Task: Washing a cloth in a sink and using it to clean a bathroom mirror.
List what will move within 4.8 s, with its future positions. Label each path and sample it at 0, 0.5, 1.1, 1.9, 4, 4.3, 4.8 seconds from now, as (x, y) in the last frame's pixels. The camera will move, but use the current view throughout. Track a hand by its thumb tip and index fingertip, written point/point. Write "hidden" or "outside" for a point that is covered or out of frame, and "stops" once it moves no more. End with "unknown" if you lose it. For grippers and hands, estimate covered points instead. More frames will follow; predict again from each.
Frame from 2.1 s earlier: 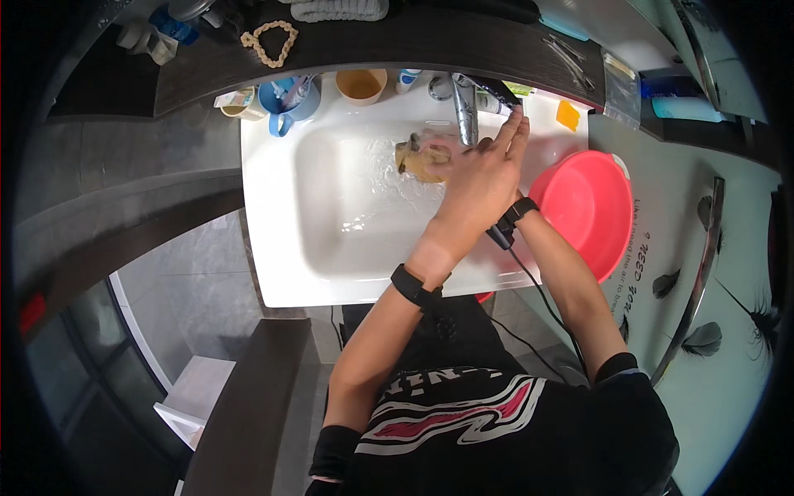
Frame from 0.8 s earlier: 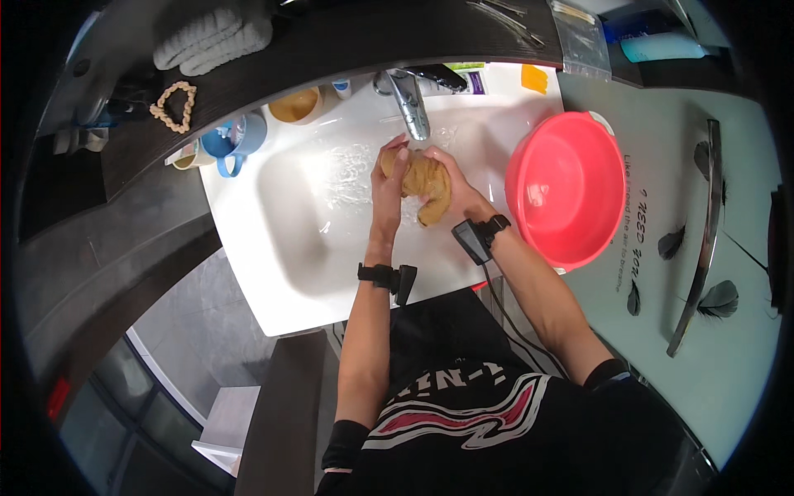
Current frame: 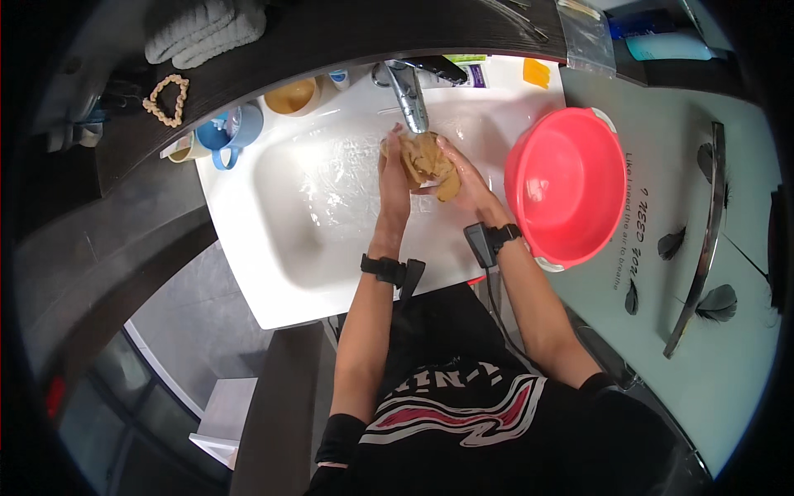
yellow cloth: (426, 161) (374, 156) (371, 150) (393, 185) (419, 210) (363, 201) (378, 217)
chrome faucet lever: (439, 68) (439, 68) (433, 65) (420, 66) stops
left hand: (388, 136)/(402, 131) (338, 167)/(330, 159) (441, 133)/(459, 87) (387, 165)/(380, 152) (402, 198)/(388, 186) (311, 188)/(324, 200) (314, 188)/(306, 173)
right hand: (441, 140)/(423, 138) (377, 147)/(382, 139) (388, 138)/(394, 116) (400, 170)/(382, 192) (429, 166)/(417, 192) (362, 172)/(361, 191) (357, 191)/(352, 178)

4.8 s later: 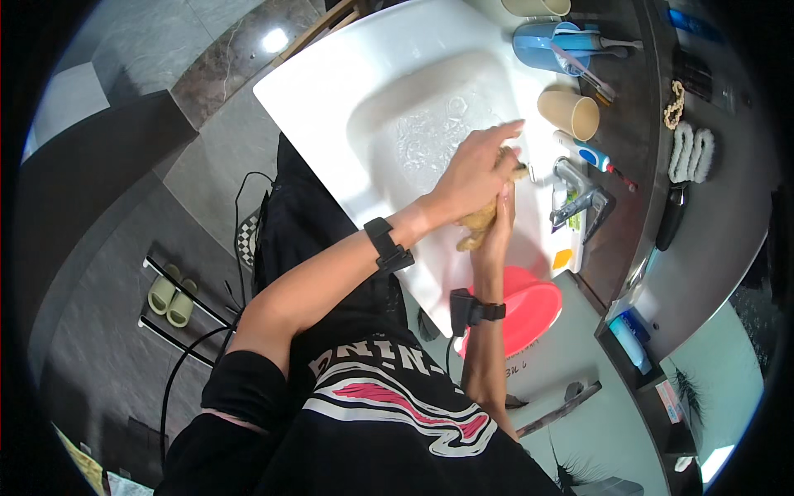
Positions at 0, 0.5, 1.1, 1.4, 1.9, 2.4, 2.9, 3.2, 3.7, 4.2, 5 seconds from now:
yellow cloth: (486, 211) (496, 231) (474, 191) (496, 211) (498, 217) (510, 195) (506, 250) (498, 219) (496, 178) (516, 209) hidden
left hand: (516, 151)/(515, 132) (534, 207)/(521, 207) (483, 136)/(480, 161) (515, 153)/(509, 162) (527, 168)/(501, 188) (522, 148)/(507, 165) (544, 261)/(557, 242) (558, 178)/(527, 194) (524, 127)/(509, 129) (493, 132)/(496, 133) outside
right hand: (512, 190)/(504, 171) (519, 220)/(491, 212) (512, 181)/(492, 173) (517, 200)/(491, 192) (523, 206)/(490, 198) (518, 200)/(499, 188) (516, 226)/(501, 214) (525, 210)/(498, 190) (500, 187)/(516, 175) (512, 210)/(539, 208) unknown

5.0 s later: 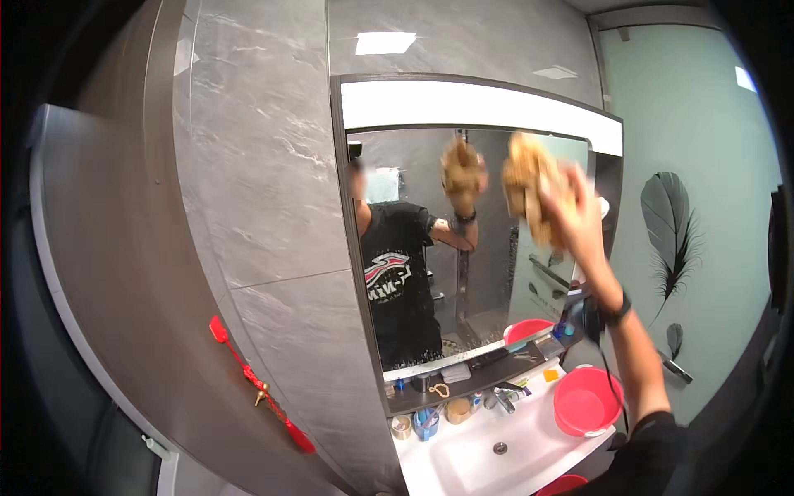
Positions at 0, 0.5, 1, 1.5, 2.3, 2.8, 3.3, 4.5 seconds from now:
yellow cloth: (532, 188) (343, 57) (421, 58) (588, 93) (460, 66) (324, 51) (551, 81) (645, 226)
left hand: outside (406, 395)/(384, 381) (345, 304)/(321, 289) (364, 289)/(331, 279) (347, 329)/(323, 316) (314, 486)/(303, 478) (373, 462)/(363, 456) (402, 449)/(396, 447)
right hand: (541, 188)/(545, 173) (337, 68)/(349, 71) (418, 57)/(423, 57) (590, 89)/(593, 95) (462, 59)/(462, 55) (326, 62)/(334, 51) (552, 82)/(558, 85) (658, 204)/(638, 189)

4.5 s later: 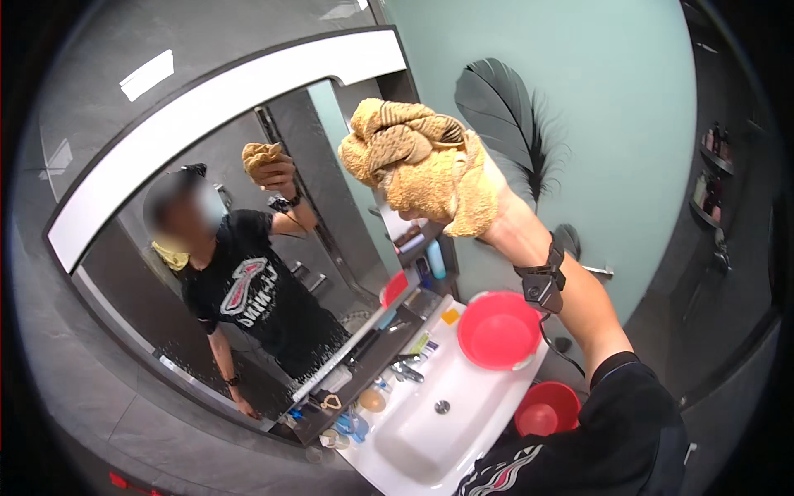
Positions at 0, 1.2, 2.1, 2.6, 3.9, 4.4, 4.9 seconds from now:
yellow cloth: (419, 164) (456, 411) (440, 404) (439, 400) (443, 408) (447, 409) (450, 403)
left hand: (355, 454)/(350, 453) (408, 388)/(415, 389) (406, 362)/(416, 363) (427, 415)/(421, 415) (440, 403)/(427, 404) (435, 406)/(430, 406) (436, 394)/(431, 399)
right hand: (433, 121)/(385, 117) (453, 400)/(446, 410) (431, 407)/(428, 403) (434, 385)/(428, 395) (444, 397)/(446, 401) (443, 401)/(446, 401) (452, 395)/(445, 389)

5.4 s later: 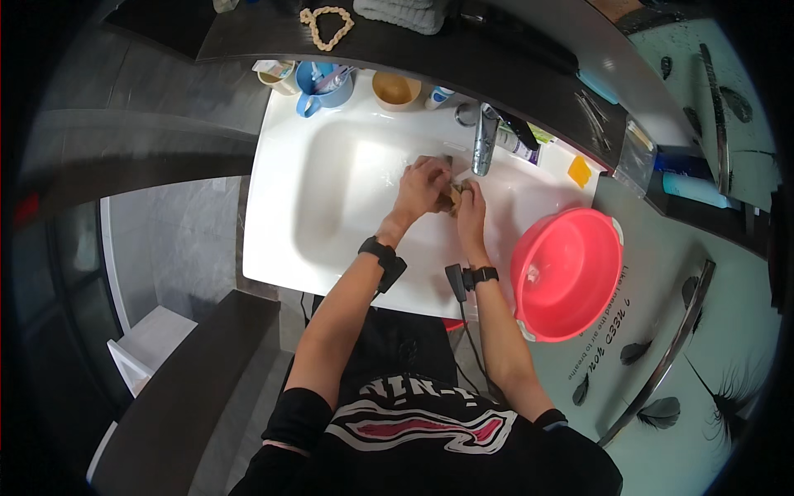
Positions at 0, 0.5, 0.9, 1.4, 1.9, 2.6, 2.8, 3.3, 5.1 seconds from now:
left hand: (444, 178)/(444, 171) (427, 183)/(430, 161) (464, 183)/(463, 174) (434, 173)/(423, 163) (458, 182)/(452, 177) (448, 196)/(439, 169) (450, 186)/(445, 169) (450, 172)/(445, 160) (446, 170)/(450, 176)
right hand: (465, 191)/(459, 186) (448, 162)/(447, 162) (476, 193)/(480, 182) (457, 173)/(455, 183) (489, 186)/(473, 185) (471, 182)/(456, 180) (477, 184)/(461, 181) (482, 180)/(469, 178) (476, 189)/(455, 187)

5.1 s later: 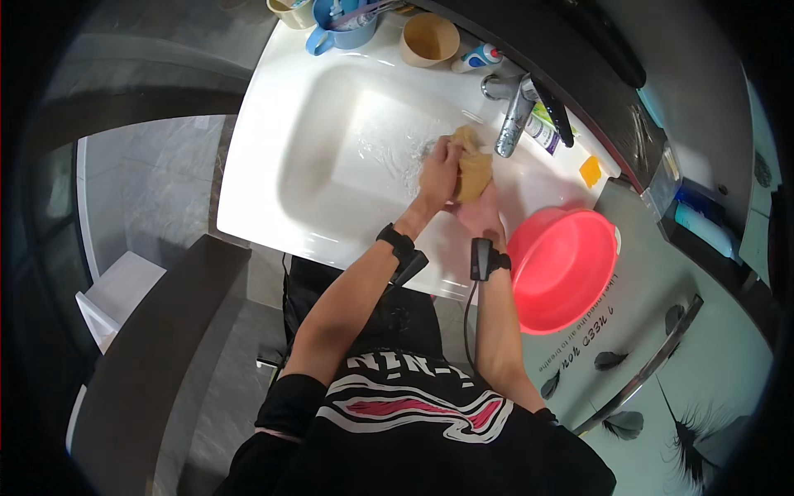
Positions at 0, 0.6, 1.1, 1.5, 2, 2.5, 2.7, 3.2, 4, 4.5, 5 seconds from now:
yellow cloth: (470, 167) (467, 163) (474, 171) (464, 168) (472, 173) (477, 178) (464, 173) (449, 145) (435, 136) (457, 163) (468, 177)
left hand: (458, 139)/(460, 146) (476, 147)/(459, 137) (485, 154)/(471, 132) (477, 144)/(469, 140) (483, 157)/(471, 132) (481, 141)/(472, 148) (458, 138)/(449, 140) (345, 172)/(346, 166) (341, 175)/(341, 163) (462, 160)/(453, 118) (480, 153)/(470, 149)
right hand: (484, 165)/(461, 158) (476, 167)/(467, 158) (498, 161)/(474, 152) (475, 167)/(467, 157) (494, 163)/(466, 159) (498, 165)/(475, 164) (471, 157)/(460, 157) (449, 161)/(464, 134) (441, 147)/(452, 119) (487, 155)/(450, 153) (487, 173)/(469, 166)

